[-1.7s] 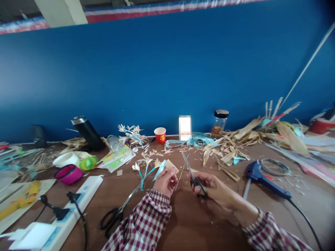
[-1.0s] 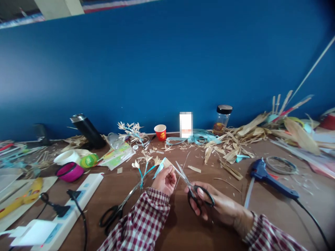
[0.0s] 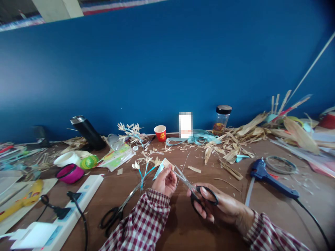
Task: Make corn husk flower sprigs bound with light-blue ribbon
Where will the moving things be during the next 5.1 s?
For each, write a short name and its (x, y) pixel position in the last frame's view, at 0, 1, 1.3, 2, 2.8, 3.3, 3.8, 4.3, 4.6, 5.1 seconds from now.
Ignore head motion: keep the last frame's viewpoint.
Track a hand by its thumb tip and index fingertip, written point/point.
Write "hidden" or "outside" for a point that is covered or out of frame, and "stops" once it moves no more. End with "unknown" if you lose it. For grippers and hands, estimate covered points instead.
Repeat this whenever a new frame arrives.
small black-handled scissors: (193, 190) (197, 187) (202, 183) (194, 195) (199, 199) stops
short rectangular corn husk piece: (169, 164) (169, 165) (169, 165) (179, 170) (189, 178) (187, 176) (193, 180) (191, 176) stops
left hand: (170, 168)/(170, 166) (173, 166)/(170, 169) (174, 166)/(171, 169) (183, 171)/(180, 174) (191, 178)/(190, 184) (189, 177)/(186, 183) (190, 179)/(189, 176) (192, 181)/(187, 167) (193, 182)/(191, 179) (191, 178)/(189, 179)
right hand: (200, 188)/(188, 195) (202, 186)/(193, 193) (198, 184)/(196, 181) (197, 195)/(190, 187) (196, 181)/(193, 181) (209, 170)/(205, 170) (205, 174)/(201, 164) (198, 180)/(195, 179) (199, 179)/(196, 178) (197, 177)/(198, 179)

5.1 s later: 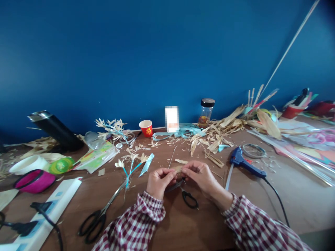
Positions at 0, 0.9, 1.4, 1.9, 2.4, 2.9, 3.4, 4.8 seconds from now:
small black-handled scissors: (183, 190) (183, 190) (183, 190) (183, 190) (183, 190) (183, 190) (183, 190) (177, 186)
short rectangular corn husk piece: (178, 169) (179, 170) (179, 170) (179, 170) (181, 175) (183, 177) (182, 178) (148, 157)
left hand: (177, 171)/(175, 172) (177, 170)/(174, 173) (177, 171)/(173, 173) (176, 171)/(170, 164) (182, 178)/(180, 177) (182, 180)/(179, 182) (185, 185)/(179, 185) (154, 159)/(150, 160)
right hand: (182, 169)/(183, 171) (182, 168)/(185, 171) (181, 169)/(185, 172) (183, 168)/(186, 163) (185, 171)/(187, 164) (183, 171)/(186, 162) (184, 169)/(187, 161) (188, 200)/(189, 185)

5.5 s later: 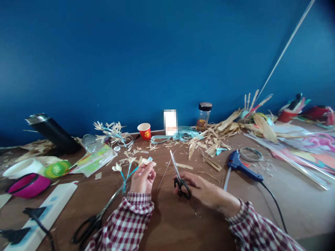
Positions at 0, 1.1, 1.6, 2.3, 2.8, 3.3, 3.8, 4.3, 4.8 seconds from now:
small black-handled scissors: (178, 179) (175, 190) (174, 189) (177, 188) (180, 186) (181, 185) (177, 180) (177, 196) (176, 195)
short rectangular corn husk piece: (148, 162) hidden (153, 163) (152, 163) (153, 163) (153, 163) (152, 163) (166, 169) (171, 175)
right hand: (181, 186)/(173, 182) (181, 195)/(172, 200) (180, 194)/(171, 199) (183, 193)/(174, 196) (184, 188)/(175, 193) (183, 185)/(177, 194) (183, 191)/(179, 181) (184, 200)/(175, 185) (177, 182)/(175, 181)

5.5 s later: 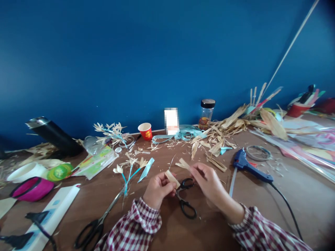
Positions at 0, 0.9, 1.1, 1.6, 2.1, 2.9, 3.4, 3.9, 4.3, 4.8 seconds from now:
short rectangular corn husk piece: (172, 178) (173, 169) (175, 170) (174, 181) (163, 174) (168, 179) (170, 177) (176, 175) (179, 173) (181, 171)
small corn husk offcut: (185, 164) (180, 168) (179, 173) (173, 169) (173, 170) hidden hidden hidden hidden hidden
left hand: (179, 183)/(176, 177) (171, 172)/(166, 161) (173, 175)/(169, 168) (171, 172)/(172, 173) (162, 167)/(162, 165) (167, 172)/(168, 166) (168, 170)/(166, 166) (175, 168)/(173, 166) (178, 166)/(177, 159) (180, 169)/(186, 165)
right hand: (190, 168)/(190, 175) (187, 172)/(187, 180) (184, 175)/(184, 182) (181, 183)/(182, 189) (180, 174)/(180, 174) (194, 164)/(189, 165) (197, 136)/(195, 135) (189, 164)/(190, 167) (185, 166)/(183, 165) (188, 165)/(184, 167)

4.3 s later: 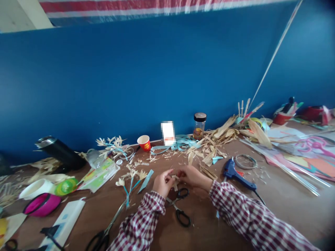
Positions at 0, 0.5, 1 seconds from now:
left hand: (174, 178)/(174, 171) (176, 182)/(182, 177) (180, 186)/(180, 181)
right hand: (181, 178)/(179, 176) (183, 177)/(181, 178) (189, 177)/(185, 177)

